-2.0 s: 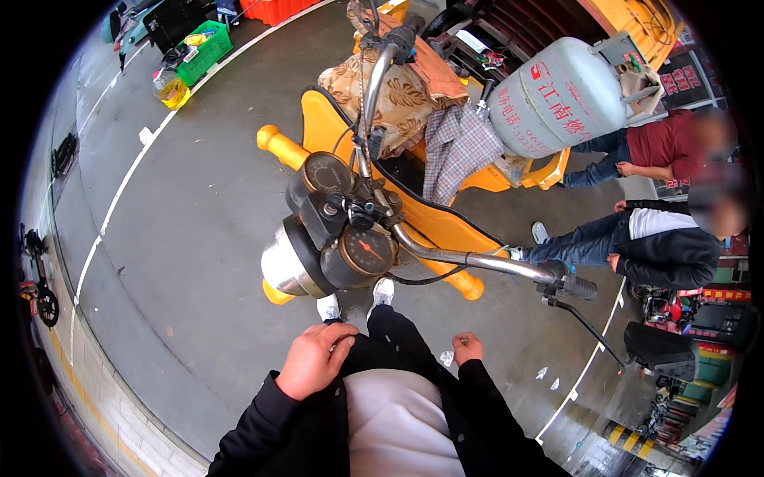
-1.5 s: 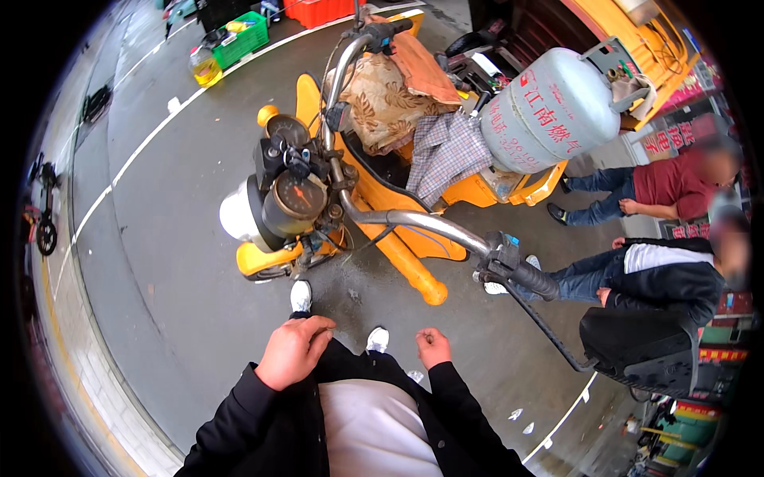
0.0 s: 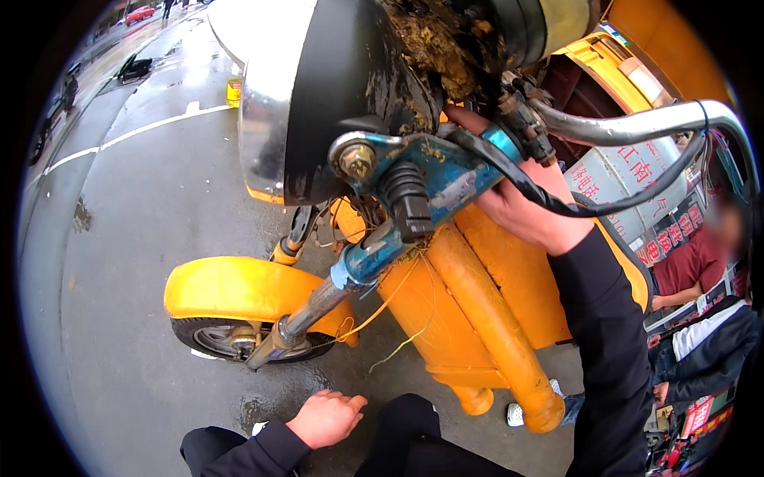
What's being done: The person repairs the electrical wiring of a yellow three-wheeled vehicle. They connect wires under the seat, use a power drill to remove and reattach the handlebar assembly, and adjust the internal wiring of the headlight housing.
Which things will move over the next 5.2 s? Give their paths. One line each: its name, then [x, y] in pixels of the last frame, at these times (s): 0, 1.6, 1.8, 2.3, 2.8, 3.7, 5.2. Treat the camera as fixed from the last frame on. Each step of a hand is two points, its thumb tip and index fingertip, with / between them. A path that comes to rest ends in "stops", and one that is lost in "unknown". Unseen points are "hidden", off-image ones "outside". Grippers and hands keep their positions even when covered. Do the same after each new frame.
left hand: [357, 419]/[358, 405] [378, 423]/[377, 412] [380, 425]/[379, 413] [381, 429]/[381, 421] [266, 463]/[271, 436] [261, 464]/[262, 440] [66, 368]/[69, 386]
right hand: [473, 172]/[456, 126] [477, 157]/[477, 176] [476, 156]/[473, 163] [477, 149]/[473, 167] [515, 140]/[510, 139] [508, 152]/[499, 149] [229, 458]/[260, 473]

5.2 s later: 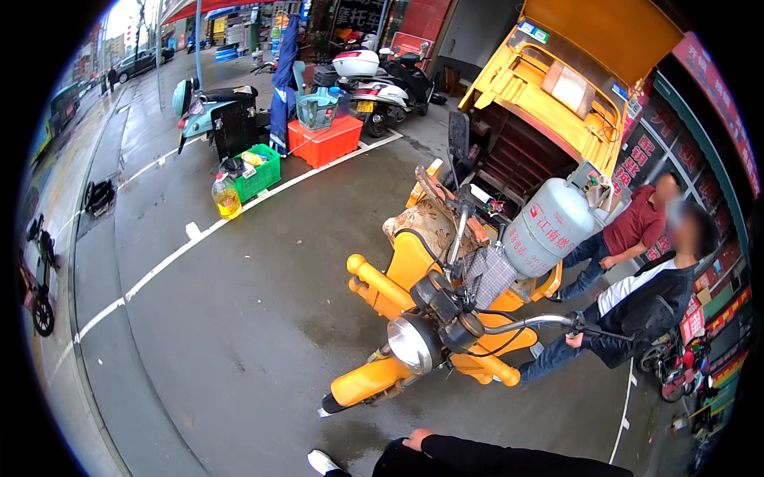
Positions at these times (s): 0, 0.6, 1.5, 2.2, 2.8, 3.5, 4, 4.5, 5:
cordless power drill: hidden hidden [456, 168] [460, 247] [433, 133] [207, 209] [238, 426] [407, 462] [428, 433]
left hand: [276, 476]/outside [207, 307]/[205, 309] [321, 159]/[319, 160] [347, 141]/[345, 140] [401, 155]/[403, 156] [313, 223]/[316, 228] [325, 374]/[326, 381] [413, 388]/[416, 393] [412, 371]/[412, 366]
right hand: [402, 442]/[411, 443] [256, 328]/[260, 328] [436, 150]/[434, 152] [461, 233]/[453, 239] [425, 123]/[426, 129] [233, 185]/[224, 204] [242, 395]/[248, 410] [398, 464]/[388, 455] [425, 442]/[414, 436]

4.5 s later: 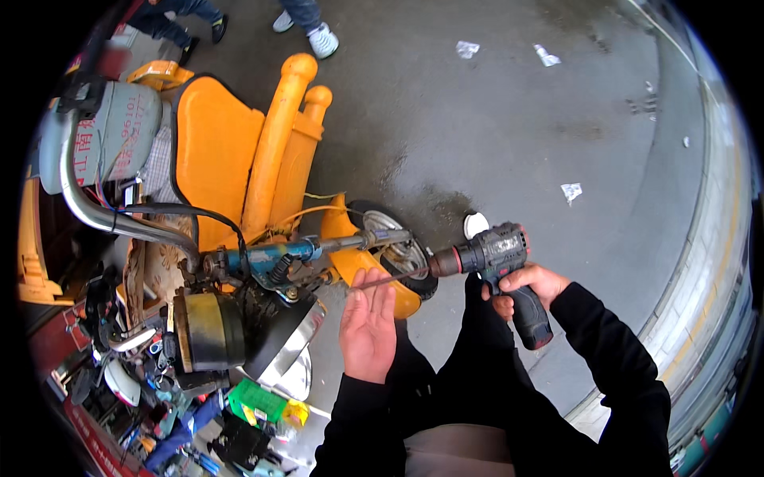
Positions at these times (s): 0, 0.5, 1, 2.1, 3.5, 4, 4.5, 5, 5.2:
cordless power drill: [495, 254] [430, 210] [412, 196] [400, 185] [403, 182] [411, 188] [451, 188] [455, 320] [354, 380]
left hand: [352, 293]/[360, 270] [324, 308]/[318, 292] [320, 308]/[317, 295] [314, 317]/[306, 299] [314, 315]/[307, 299] [317, 317]/[307, 300] [339, 302]/[340, 289] [381, 374]/[394, 368] [354, 405]/[368, 389]
right hand: [501, 285]/[486, 296] [451, 228]/[443, 247] [434, 209]/[431, 229] [427, 205]/[424, 217] [427, 200]/[427, 213] [434, 205]/[434, 218] [473, 205]/[464, 225] [454, 365]/[466, 342] [363, 409]/[358, 384]

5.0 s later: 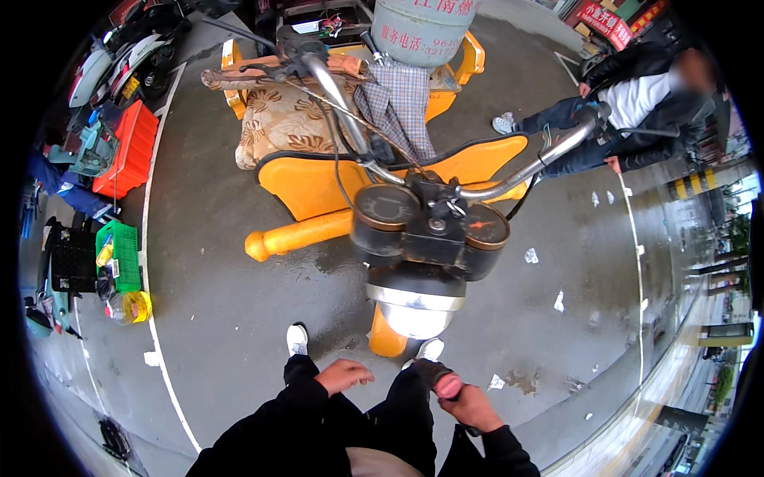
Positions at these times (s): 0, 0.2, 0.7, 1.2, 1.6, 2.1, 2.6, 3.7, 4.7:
cordless power drill: [439, 379] [329, 355] [269, 313] [307, 294] [310, 290] [308, 291] [310, 286] stops
left hand: [368, 369]/[373, 375] [338, 372]/[351, 371] [266, 336]/[286, 337] [310, 309]/[312, 316] [310, 303]/[311, 310] [309, 304]/[309, 312] [309, 299]/[307, 303] stops
right hand: [439, 402]/[449, 394] [332, 381]/[349, 360] [360, 301]/[352, 294] [387, 287]/[376, 285] [385, 290]/[375, 289] [383, 292]/[375, 292] [390, 292]/[380, 289] [391, 294]/[395, 290] [393, 295]/[398, 291]

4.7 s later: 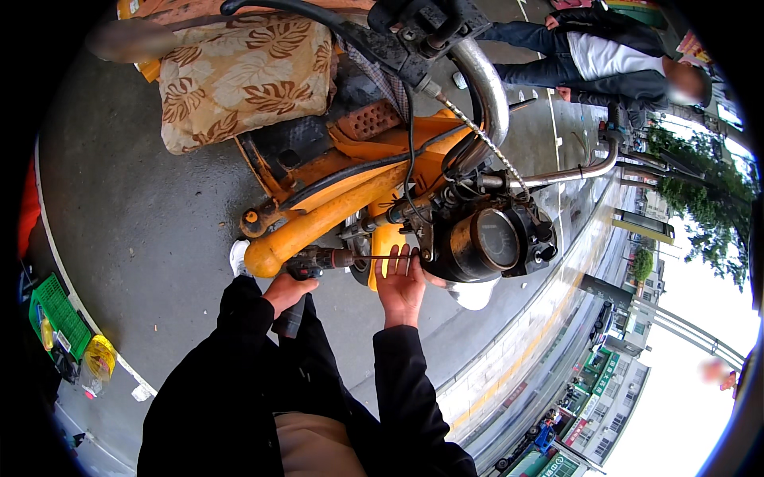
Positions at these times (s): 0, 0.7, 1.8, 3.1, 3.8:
cordless power drill: [307, 264] [305, 265] [70, 344] outside outside
left hand: [316, 283]/[313, 281] [318, 284]/[313, 281] [86, 367]/[101, 360] unknown
right hand: [417, 258]/[416, 250] [416, 258]/[412, 251] [115, 356]/[118, 341] unknown

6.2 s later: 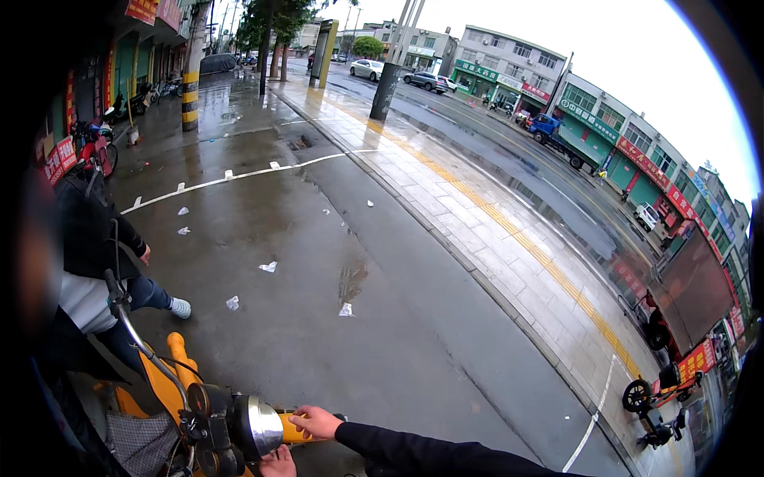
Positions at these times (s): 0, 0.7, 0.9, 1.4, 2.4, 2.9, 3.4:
chrome-rimmed headlight: [264, 427] [265, 410] [274, 430] [272, 430] [305, 411] [291, 412] [284, 415]
left hand: [260, 459]/[264, 451] [267, 431]/[265, 415] [273, 456]/[265, 437] [283, 454]/[269, 435] [318, 444]/[303, 443] [350, 460]/[346, 458] [326, 458]/[327, 460]
right hand: [294, 419]/[299, 422] [268, 409]/[281, 412] [274, 417]/[287, 419] [272, 415]/[284, 420] [317, 396]/[323, 394] [314, 420]/[312, 415] [336, 409]/[337, 408]

